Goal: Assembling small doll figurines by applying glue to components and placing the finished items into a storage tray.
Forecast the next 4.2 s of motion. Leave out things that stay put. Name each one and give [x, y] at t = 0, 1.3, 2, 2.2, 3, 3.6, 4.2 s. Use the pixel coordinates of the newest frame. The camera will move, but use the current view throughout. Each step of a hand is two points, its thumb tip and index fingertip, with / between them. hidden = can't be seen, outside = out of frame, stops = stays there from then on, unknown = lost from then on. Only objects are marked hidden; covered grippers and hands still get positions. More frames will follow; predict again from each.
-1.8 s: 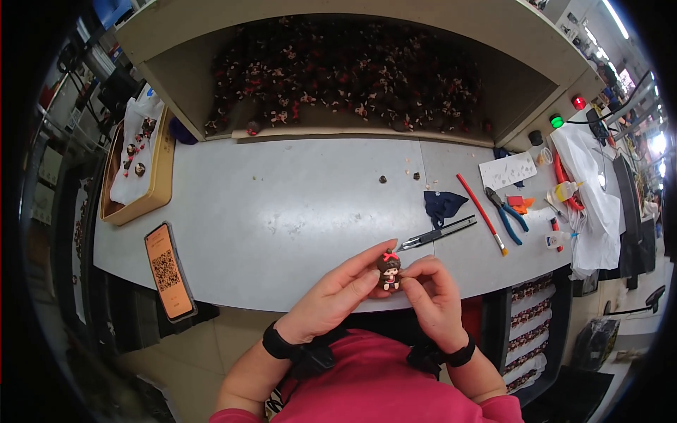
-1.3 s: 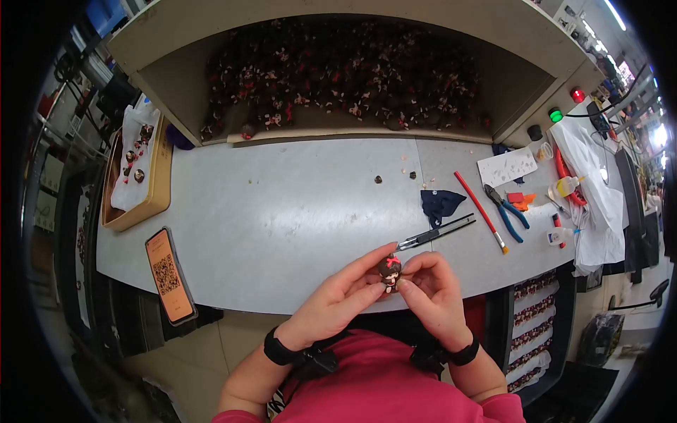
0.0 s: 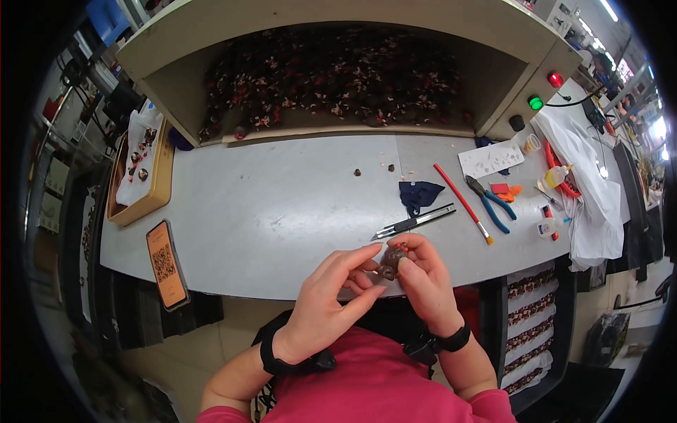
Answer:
small brown-haired doll figurine with red bow: [391, 262] [552, 370] [549, 369] [543, 371] [544, 377] [538, 376] [533, 379]
left hand: [377, 293]/[377, 245] [322, 250]/[318, 238] [325, 244]/[321, 235] [326, 248]/[322, 239] stops
right hand: [399, 264]/[392, 241] [547, 373]/[554, 369] [546, 369]/[552, 367] [541, 370]/[546, 369] [548, 376]/[548, 374] [536, 381]/[537, 376] [533, 381]/[530, 380]

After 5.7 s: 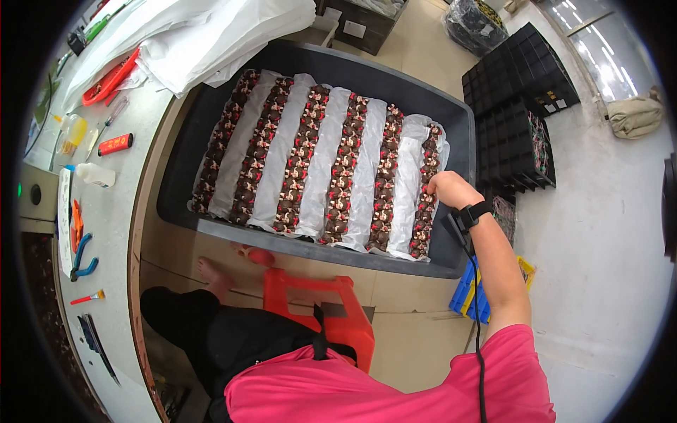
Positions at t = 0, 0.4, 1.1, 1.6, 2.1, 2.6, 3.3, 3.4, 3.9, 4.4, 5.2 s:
stack of white wrapping sheets: [143, 26] [143, 26] [143, 26] [143, 26] [143, 26] [143, 26] [143, 26] [131, 23] [120, 31] [128, 21] outside
right hand: [439, 191]/[432, 191] [438, 206]/[430, 207] [433, 218]/[424, 218] [431, 224]/[422, 225] [426, 233]/[414, 232] [288, 223]/[280, 212] outside outside unknown

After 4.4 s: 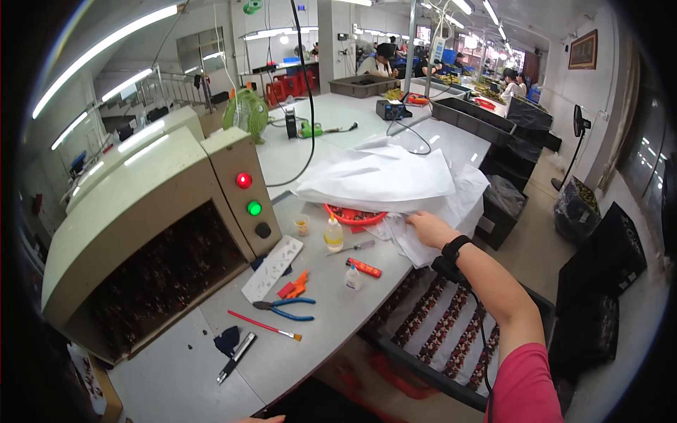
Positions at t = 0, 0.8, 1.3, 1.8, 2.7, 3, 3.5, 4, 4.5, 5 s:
red plastic basket of small parts: [355, 214] [355, 214] [355, 214] [355, 214] [354, 209] [352, 201] [356, 187] [351, 175] stops
stack of white wrapping sheets: [379, 178] [380, 147] [367, 166] [377, 177] [377, 177] [378, 174] [382, 164] [384, 158] [382, 155] [376, 153]
thin white liner sheet: [450, 211] [450, 211] [450, 211] [450, 211] [442, 217] [443, 216] [435, 213] [418, 213] [406, 214] [407, 203]
left hand: outside/[282, 418] [251, 411]/[247, 382] [264, 393]/[271, 363] [371, 236]/[380, 219] [359, 226]/[357, 222] [360, 212]/[358, 205] [355, 197]/[353, 195] [344, 191]/[346, 188] stops
right hand: [417, 225]/[407, 220] [347, 178]/[347, 160] [394, 182]/[398, 165] [396, 220]/[398, 210] [396, 215]/[397, 215] [401, 209]/[400, 208] [399, 215]/[399, 212] [394, 210]/[394, 204] [402, 192]/[402, 192] [420, 153]/[420, 153]

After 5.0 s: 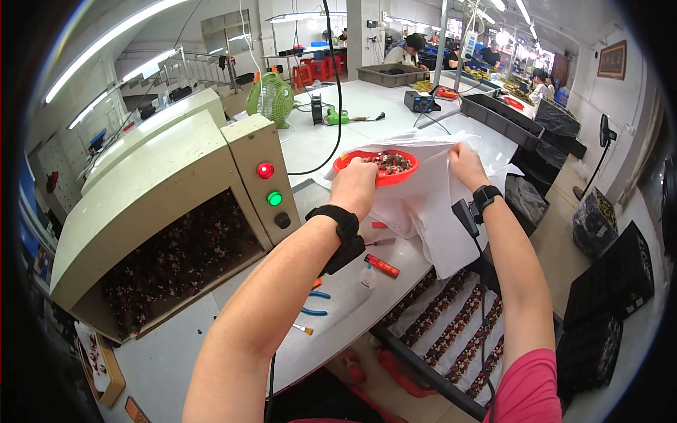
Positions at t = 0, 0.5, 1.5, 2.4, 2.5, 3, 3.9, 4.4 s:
red plastic basket of small parts: [378, 166] [379, 169] [404, 201] [401, 218] stops
stack of white wrapping sheets: [407, 147] [396, 148] [406, 163] [403, 174] stops
thin white liner sheet: [434, 201] [436, 189] [533, 249] [462, 288] [468, 311] [470, 313] [528, 325] [517, 346]
left hand: [367, 182]/[370, 179] [369, 186]/[369, 185] [394, 209]/[399, 206] [430, 337]/[454, 311] [427, 340]/[449, 312] [432, 349]/[448, 334] [465, 370]/[482, 344] [432, 364]/[447, 325]
right hand: [451, 151]/[451, 151] [469, 136]/[468, 135] [544, 330]/[547, 323] [505, 383]/[506, 380] [520, 396]/[522, 392] [475, 394]/[475, 391] [572, 339]/[579, 327] [457, 357]/[455, 343]

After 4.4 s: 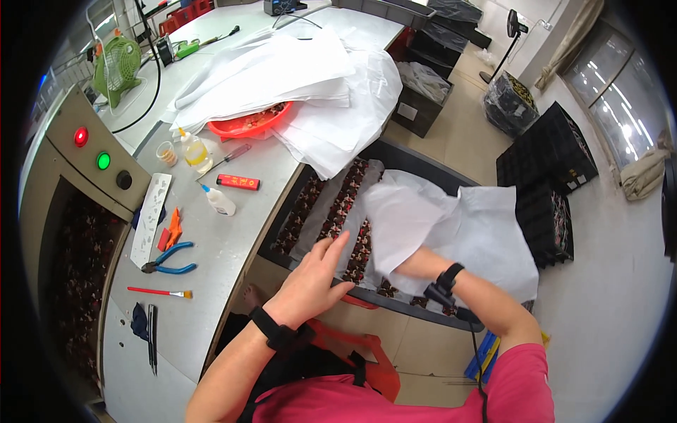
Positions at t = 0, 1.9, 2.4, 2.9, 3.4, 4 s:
thin white liner sheet: [455, 233] [393, 230] [393, 226] [393, 232] [400, 229] [396, 226]
left hand: [350, 285]/[347, 231] [326, 272]/[311, 260] [320, 261]/[301, 264] [320, 257]/[303, 266] [319, 247]/[294, 258] [316, 251]/[294, 266]
right hand: [385, 262]/[377, 247] [323, 214]/[317, 195] [308, 238]/[300, 212] [338, 184]/[339, 174] [330, 154]/[329, 145] [314, 198]/[320, 170]

